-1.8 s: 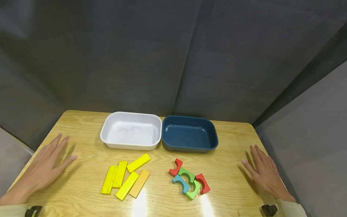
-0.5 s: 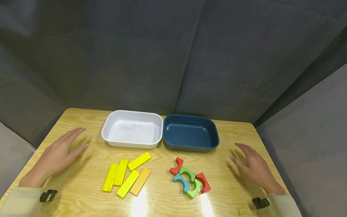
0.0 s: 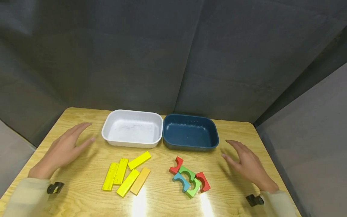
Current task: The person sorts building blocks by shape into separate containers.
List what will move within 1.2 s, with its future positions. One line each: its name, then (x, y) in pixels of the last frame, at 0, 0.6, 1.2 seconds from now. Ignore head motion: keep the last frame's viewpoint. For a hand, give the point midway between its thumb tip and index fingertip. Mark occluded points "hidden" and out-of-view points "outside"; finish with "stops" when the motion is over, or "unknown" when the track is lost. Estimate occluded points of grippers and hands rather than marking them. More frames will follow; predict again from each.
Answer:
left hand: (101, 130) (109, 127) (117, 124)
right hand: (228, 147) (215, 147) (197, 147)

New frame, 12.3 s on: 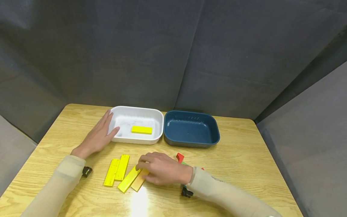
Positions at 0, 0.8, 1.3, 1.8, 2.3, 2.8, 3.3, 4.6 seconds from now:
orange rectangular block: (141, 178) (141, 178) (141, 179) (141, 180) (141, 180) (142, 179) (143, 177) (143, 163)
right hand: (146, 171) (145, 178) (147, 177) (147, 177) (148, 177) (148, 176) (149, 175) (150, 161)

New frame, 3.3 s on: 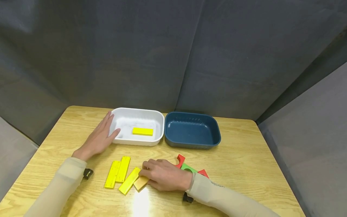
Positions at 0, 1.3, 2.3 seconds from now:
orange rectangular block: (144, 179) (144, 164) (143, 140)
right hand: (150, 176) (151, 163) (148, 140)

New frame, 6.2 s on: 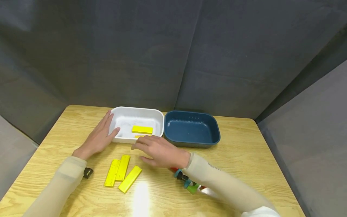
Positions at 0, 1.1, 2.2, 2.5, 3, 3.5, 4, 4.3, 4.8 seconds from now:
yellow rectangular block: (130, 179) (130, 179) (129, 181) (130, 181) (130, 182) (132, 182) (132, 179) (133, 178) (135, 171)
right hand: (142, 152) (135, 175) (135, 178) (135, 178) (135, 178) (137, 177) (139, 174) (139, 173) (141, 167)

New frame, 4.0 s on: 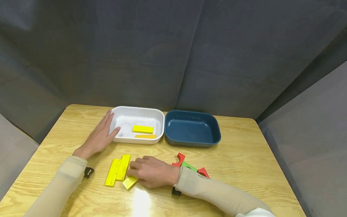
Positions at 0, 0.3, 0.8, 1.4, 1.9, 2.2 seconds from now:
yellow rectangular block: (133, 179) (133, 178) (136, 171) (137, 162) (138, 152) (140, 144)
right hand: (139, 174) (140, 172) (141, 167) (143, 159) (144, 151) (145, 144)

